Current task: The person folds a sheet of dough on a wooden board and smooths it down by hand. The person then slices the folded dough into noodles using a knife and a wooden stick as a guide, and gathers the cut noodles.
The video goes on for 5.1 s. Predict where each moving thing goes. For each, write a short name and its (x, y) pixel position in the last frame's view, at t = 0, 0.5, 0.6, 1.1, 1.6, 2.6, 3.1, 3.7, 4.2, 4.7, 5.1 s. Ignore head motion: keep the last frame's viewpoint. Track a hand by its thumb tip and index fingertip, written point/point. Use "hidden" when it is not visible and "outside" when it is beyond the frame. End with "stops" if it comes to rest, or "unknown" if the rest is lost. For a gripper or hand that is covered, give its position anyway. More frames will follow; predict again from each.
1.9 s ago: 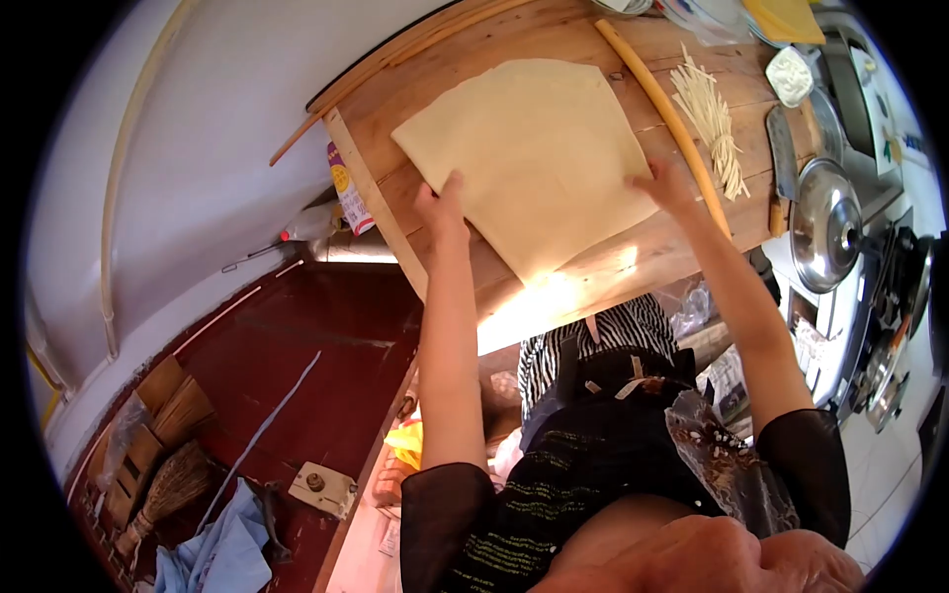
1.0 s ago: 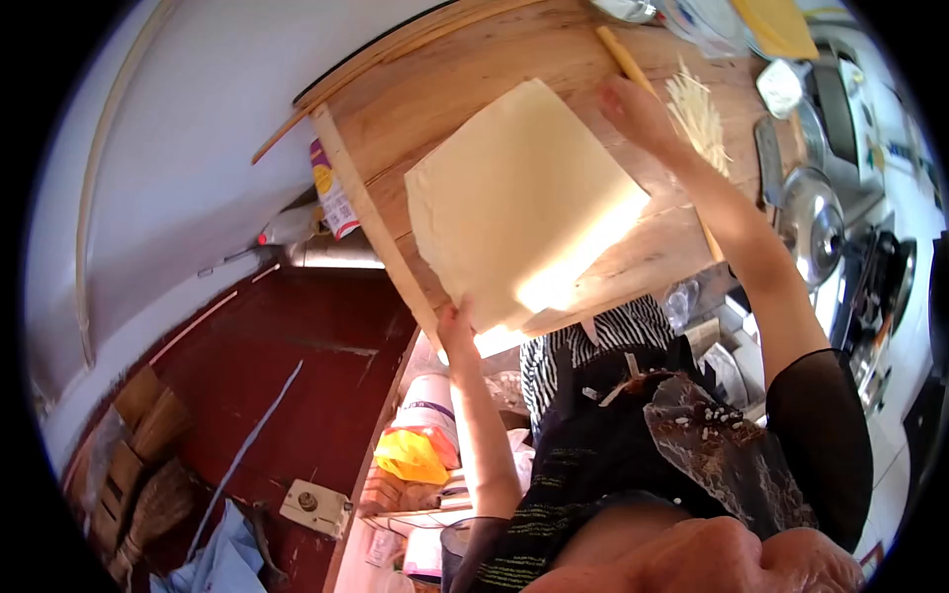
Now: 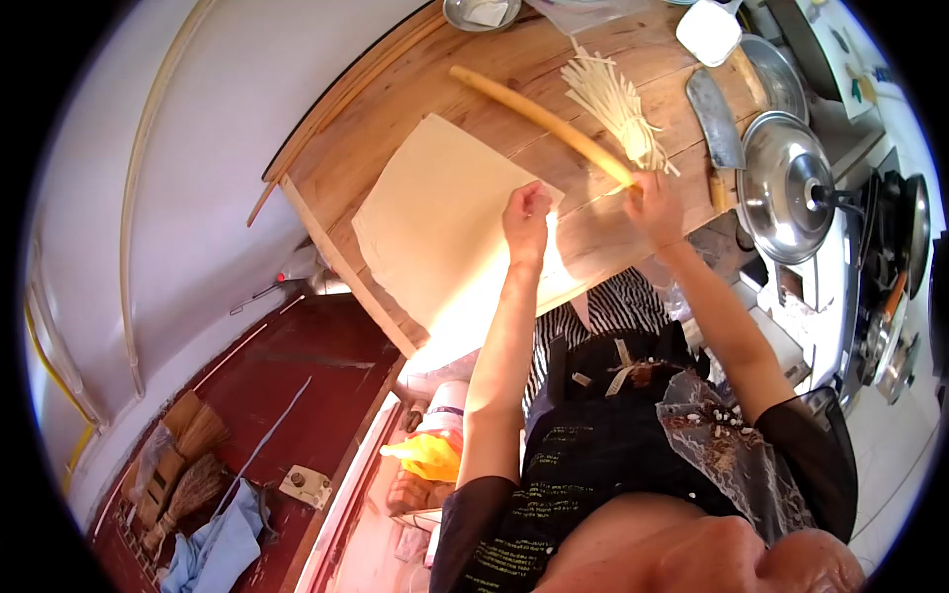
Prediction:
wooden rolling stick: (556, 126) (521, 183) (515, 201) (497, 256) (489, 199) (502, 176) stops
cleaver with wooden handle: (716, 130) (716, 130) (716, 130) (716, 130) (716, 130) (596, 184) (560, 201) (577, 217) (455, 119) (582, 224) (427, 123)
left hand: (539, 189)/(535, 185) (547, 171)/(538, 182) (539, 185)/(532, 195) (513, 244)/(511, 253) (507, 195)/(492, 207) (513, 172)/(466, 170) (487, 152)/(445, 145) (484, 153)/(447, 142) (486, 160)/(451, 146) stops
right hand: (632, 193)/(637, 179) (619, 229)/(624, 213) (630, 205)/(636, 191) (611, 169)/(609, 158) (687, 178)/(691, 155) (632, 237)/(632, 209) (609, 252)/(599, 215) (631, 275)/(618, 244) (494, 138)/(472, 114) (635, 280)/(620, 248) (471, 149)/(452, 123)

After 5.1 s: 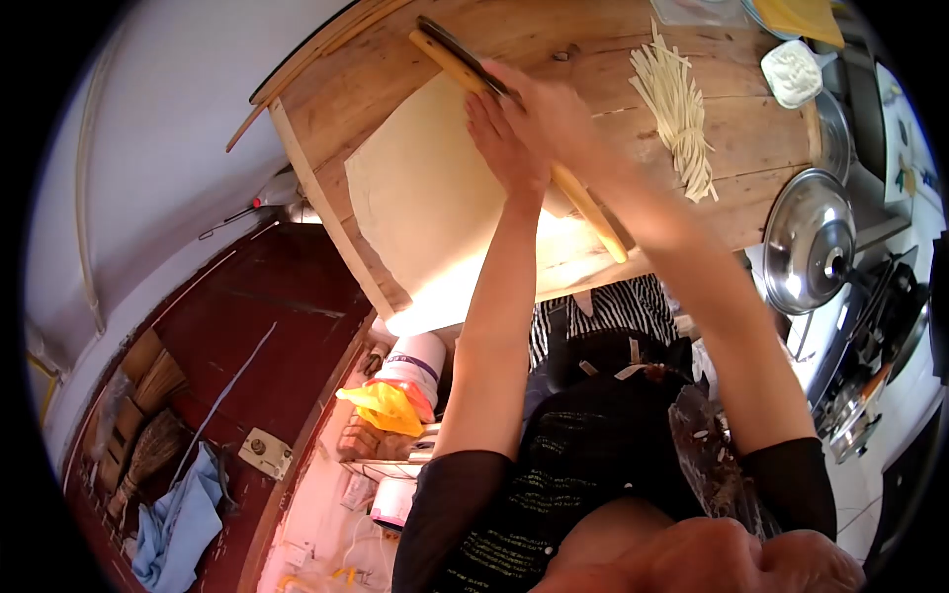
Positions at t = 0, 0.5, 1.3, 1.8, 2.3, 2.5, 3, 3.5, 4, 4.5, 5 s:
wooden rolling stick: (526, 135) (522, 135) (521, 145) (512, 134) (513, 145) (511, 145) (508, 149) (505, 142) (504, 151) stops
cleaver with wooden handle: (466, 58) (589, 195) (537, 122) (508, 122) (558, 179) (586, 218) (462, 74) (510, 140) (538, 174) (440, 73) (573, 221)
left hand: (516, 117)/(483, 92) (511, 122)/(480, 95) (509, 133)/(485, 104) (512, 124)/(477, 102) (506, 134)/(473, 109) (507, 133)/(474, 109) (500, 139)/(469, 115) (500, 138)/(471, 113) (504, 143)/(472, 118) (504, 134)/(474, 111) (500, 146)/(468, 121)
right hand: (516, 102)/(499, 66) (635, 273)/(629, 236) (590, 182)/(576, 137) (558, 191)/(550, 151) (609, 242)/(599, 202) (622, 281)/(619, 248) (510, 110)/(490, 75) (562, 211)/(552, 174) (588, 237)/(579, 195) (484, 118)/(471, 83) (609, 284)/(602, 251)

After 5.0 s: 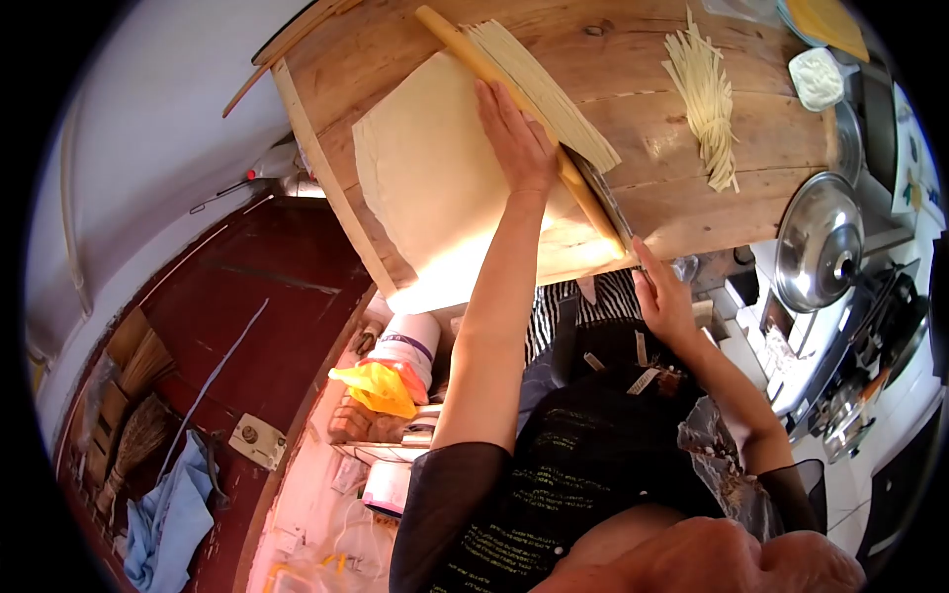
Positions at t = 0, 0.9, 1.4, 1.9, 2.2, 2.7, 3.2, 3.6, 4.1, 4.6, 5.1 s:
wooden rolling stick: (531, 117) (514, 148) (506, 154) (506, 154) (506, 154) (506, 154) (506, 154) (493, 151) (521, 135) (523, 128) (532, 124)
cleaver with wooden handle: (605, 199) (773, 158) (783, 180) (783, 180) (783, 180) (783, 180) (778, 162) (775, 156) (691, 152) (633, 143) (640, 140)
bunch of cut noodles: (547, 93) (547, 93) (547, 93) (536, 112) (532, 93) (671, 98) stops
left hand: (529, 113)/(497, 83) (519, 149)/(485, 115) (619, 211)/(595, 180) (596, 171)/(591, 168) (580, 94)/(587, 101) (680, 174)/(679, 171) (623, 60)/(606, 43) (508, 83)/(472, 72) (516, 101)/(454, 86) (520, 88)/(461, 71) (529, 90)/(468, 75)
right hand: (636, 269)/(633, 233) (749, 230)/(770, 198) (736, 201)/(750, 183) (600, 150)/(606, 146) (584, 81)/(592, 87) (696, 164)/(699, 156) (753, 223)/(769, 207) (750, 212)/(766, 205) (698, 243)/(710, 235) (657, 227)/(669, 209) (661, 219)/(675, 188)

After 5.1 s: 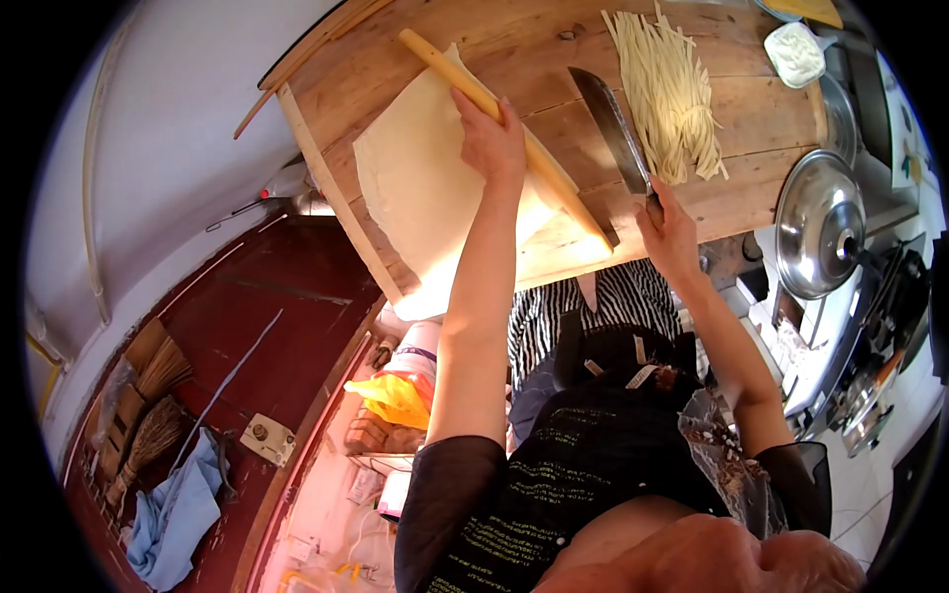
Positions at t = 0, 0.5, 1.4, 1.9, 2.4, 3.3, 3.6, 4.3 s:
cleaver with wooden handle: (615, 136) (614, 134) (558, 172) (509, 95) (564, 185) (494, 99) (569, 204) (447, 75)
left hand: (507, 101)/(451, 91) (507, 99)/(454, 91) (488, 101)/(454, 81) (484, 110)/(453, 87) (480, 102)/(448, 81) (503, 136)/(467, 113) (508, 134)/(470, 113) (463, 90)/(429, 71)
right hand: (641, 208)/(651, 177) (641, 207)/(652, 175) (593, 236)/(585, 200) (569, 175)/(554, 131) (592, 239)/(583, 202) (542, 151)/(523, 106) (607, 275)/(602, 237) (488, 127)/(474, 89)

